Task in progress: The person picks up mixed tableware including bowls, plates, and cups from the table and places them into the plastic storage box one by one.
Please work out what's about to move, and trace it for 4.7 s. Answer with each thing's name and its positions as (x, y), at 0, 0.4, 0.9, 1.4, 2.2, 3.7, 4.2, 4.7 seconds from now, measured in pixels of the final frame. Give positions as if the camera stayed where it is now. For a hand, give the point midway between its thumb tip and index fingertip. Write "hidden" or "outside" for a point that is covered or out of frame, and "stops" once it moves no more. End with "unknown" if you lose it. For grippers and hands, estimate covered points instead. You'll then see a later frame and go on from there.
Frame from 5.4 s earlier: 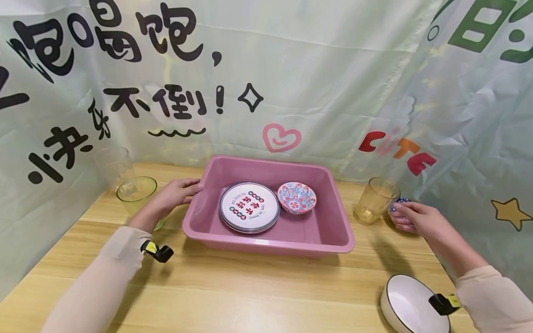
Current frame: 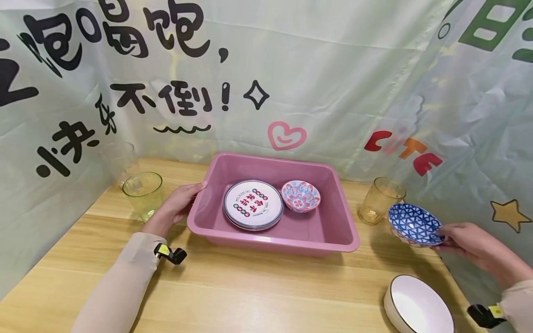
blue patterned bowl: (415, 226) (405, 220) (393, 210) (381, 200) (358, 190) (321, 176) (312, 172) (308, 173)
left hand: (212, 187) (212, 186) (212, 177) (228, 162) (280, 160) (312, 165) (304, 161) (299, 161)
right hand: (444, 235) (431, 228) (418, 217) (405, 205) (381, 191) (341, 180) (333, 176) (329, 175)

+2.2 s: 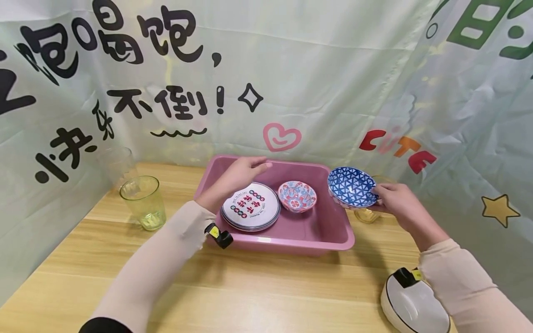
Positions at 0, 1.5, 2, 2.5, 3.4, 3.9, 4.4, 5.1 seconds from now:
blue patterned bowl: (352, 189) (316, 176) (307, 172) (303, 173) (299, 180) (299, 185) (298, 189) (297, 191)
left hand: (274, 161) (307, 166) (299, 161) (294, 162) (290, 173) (288, 177) (287, 181) (286, 184)
right hand: (374, 190) (336, 179) (328, 175) (324, 174) (320, 183) (321, 187) (321, 192) (320, 197)

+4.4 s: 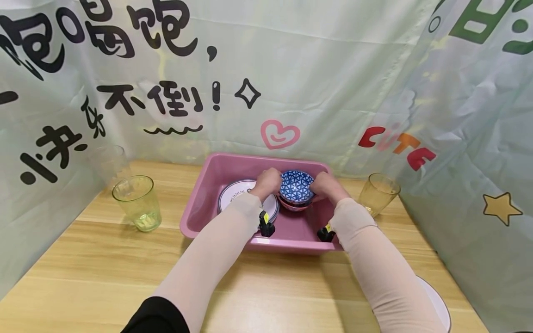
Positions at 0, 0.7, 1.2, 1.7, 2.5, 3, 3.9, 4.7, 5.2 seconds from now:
left hand: (286, 180) (285, 183) (284, 184) (286, 181) (284, 178) (272, 169) (234, 166) (206, 172) (202, 182)

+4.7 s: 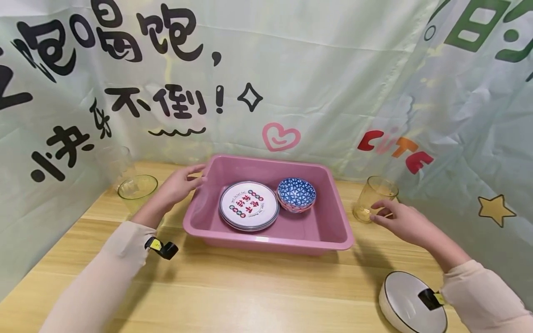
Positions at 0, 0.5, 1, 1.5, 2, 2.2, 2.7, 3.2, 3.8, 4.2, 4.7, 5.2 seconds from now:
white bowl with dark rim: (411, 303) (411, 303) (411, 303) (411, 303) (400, 296) (400, 296) (398, 295) (391, 288) (385, 272) (386, 255) (387, 236) (386, 220)
left hand: (209, 172) (205, 182) (206, 192) stops
right hand: (375, 216) (388, 237) (403, 260) (407, 273) (409, 278) (410, 279) (409, 278) (407, 274) (409, 259) (412, 245) (414, 229) (411, 214)

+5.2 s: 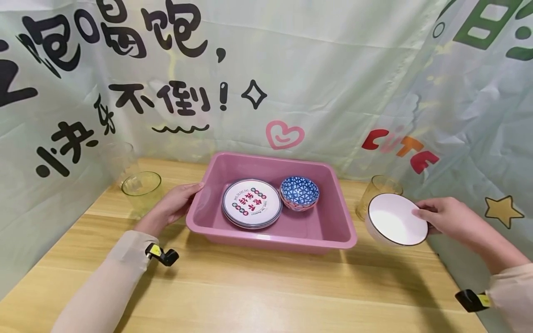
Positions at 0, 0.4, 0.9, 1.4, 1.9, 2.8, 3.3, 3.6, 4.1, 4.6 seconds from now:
white bowl with dark rim: (396, 220) (387, 208) (371, 199) (355, 194) (339, 189) (318, 180) (310, 176) (308, 173) (306, 172) (305, 180)
left hand: (209, 187) (207, 182) (209, 169) (238, 161) (265, 162) (297, 163) (305, 163) (300, 160) (296, 160) (297, 169)
right hand: (416, 214) (408, 203) (391, 193) (375, 189) (358, 187) (338, 181) (333, 180) (330, 177) (327, 172) (326, 180)

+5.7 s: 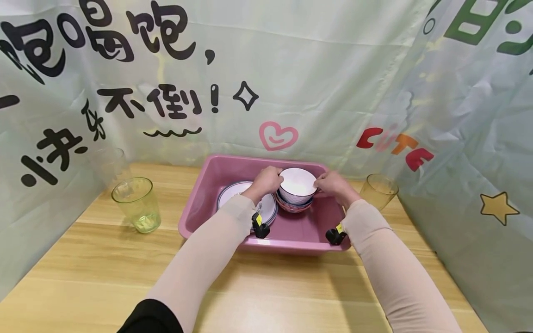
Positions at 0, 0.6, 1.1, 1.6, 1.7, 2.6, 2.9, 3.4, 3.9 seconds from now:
left hand: (285, 180) (286, 176) (285, 177) (285, 176) (285, 176) (282, 180) (280, 179) (272, 171) (256, 168)
right hand: (318, 187) (317, 191) (317, 192) (316, 192) (316, 192) (317, 186) (323, 182) (329, 178) (335, 182)

